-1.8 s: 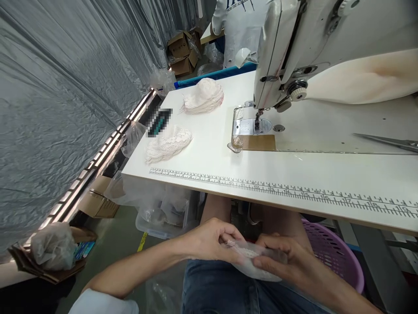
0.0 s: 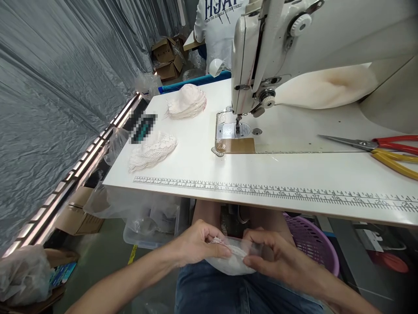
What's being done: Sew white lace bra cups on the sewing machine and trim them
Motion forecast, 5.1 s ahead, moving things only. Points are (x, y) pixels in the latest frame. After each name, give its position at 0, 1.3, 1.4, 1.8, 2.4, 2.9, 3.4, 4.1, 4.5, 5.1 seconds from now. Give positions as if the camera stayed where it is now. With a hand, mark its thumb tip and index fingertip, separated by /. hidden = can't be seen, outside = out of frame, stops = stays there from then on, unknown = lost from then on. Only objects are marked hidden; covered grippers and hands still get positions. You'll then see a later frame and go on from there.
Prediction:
white lace bra cup: (233, 256) (223, 237) (222, 220) (190, 182) (185, 158) stops
white lace bra cup: hidden hidden hidden (236, 204) (274, 231) (281, 262) (284, 260) (282, 263) (287, 255) (283, 249)
left hand: (238, 253)/(229, 258) (223, 205)/(203, 223) (220, 192)/(195, 206) (202, 132)/(179, 149) (292, 227)/(269, 218) (302, 270)/(277, 258) (301, 255)/(269, 250) (302, 264)/(274, 256) (302, 258)/(277, 253) (291, 253)/(271, 250)
right hand: (243, 257)/(247, 259) (253, 228)/(246, 237) (262, 221)/(255, 232) (262, 177)/(256, 193) (313, 206)/(298, 206) (287, 253)/(290, 264) (345, 275)/(345, 293) (315, 261)/(311, 277) (325, 273)/(313, 274) (347, 272)/(346, 281)

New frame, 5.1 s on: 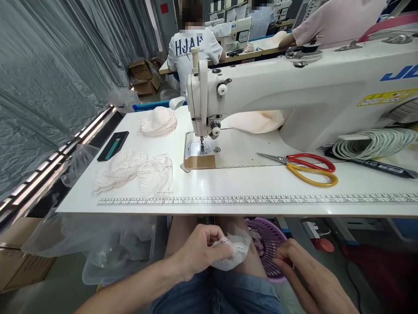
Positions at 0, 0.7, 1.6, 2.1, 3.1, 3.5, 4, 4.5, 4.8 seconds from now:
white lace bra cup: (233, 249) (230, 249) (233, 270) (234, 270) (229, 260) (231, 260) (229, 263) (232, 265) (234, 275)
left hand: (237, 251)/(226, 252) (234, 250)/(222, 250) (243, 276)/(231, 272) (245, 280)/(234, 274) (243, 268)/(233, 264) (233, 256)/(225, 262) (229, 261)/(222, 264) (241, 269)/(232, 263) (244, 278)/(240, 273)

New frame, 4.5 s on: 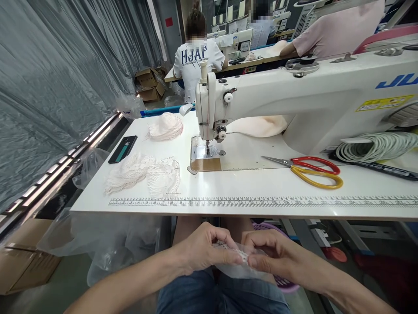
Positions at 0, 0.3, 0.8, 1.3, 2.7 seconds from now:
white lace bra cup: (240, 263) (244, 269) (236, 246) (199, 194) (203, 161)
left hand: (250, 265)/(241, 261) (254, 272)/(249, 268) (254, 243)/(242, 236) (209, 174)/(201, 177) (201, 150)/(201, 152)
right hand: (244, 260)/(251, 270) (261, 267)/(260, 283) (248, 231)/(244, 240) (224, 185)/(219, 190) (219, 157)/(211, 153)

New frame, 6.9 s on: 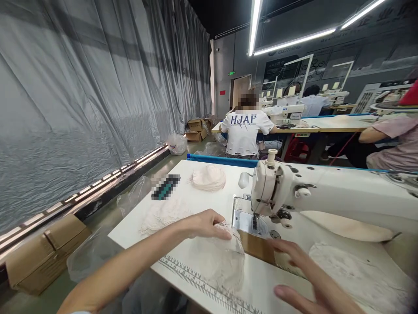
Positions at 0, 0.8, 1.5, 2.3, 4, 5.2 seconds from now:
white lace bra cup: (221, 260) outside outside outside outside (274, 270)
left hand: (234, 239)/(222, 238) outside outside outside outside (259, 260)/(257, 263)
right hand: (276, 279)/(272, 240) outside outside outside outside unknown

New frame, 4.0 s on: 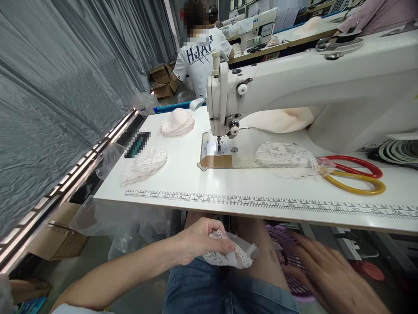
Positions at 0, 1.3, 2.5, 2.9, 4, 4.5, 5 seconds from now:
white lace bra cup: (231, 252) (231, 168) (228, 150) (228, 149) stops
left hand: (242, 248)/(226, 243) (220, 166)/(219, 168) (214, 148)/(221, 146) (215, 153)/(217, 157) (216, 156)/(221, 153) (215, 151)/(221, 149) (215, 152)/(221, 149)

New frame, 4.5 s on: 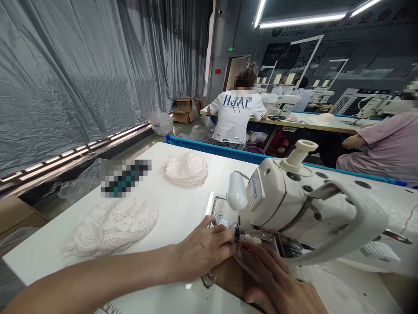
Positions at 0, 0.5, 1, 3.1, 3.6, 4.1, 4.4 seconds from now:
white lace bra cup: (333, 292) (333, 292) (333, 292) (333, 292) outside hidden outside

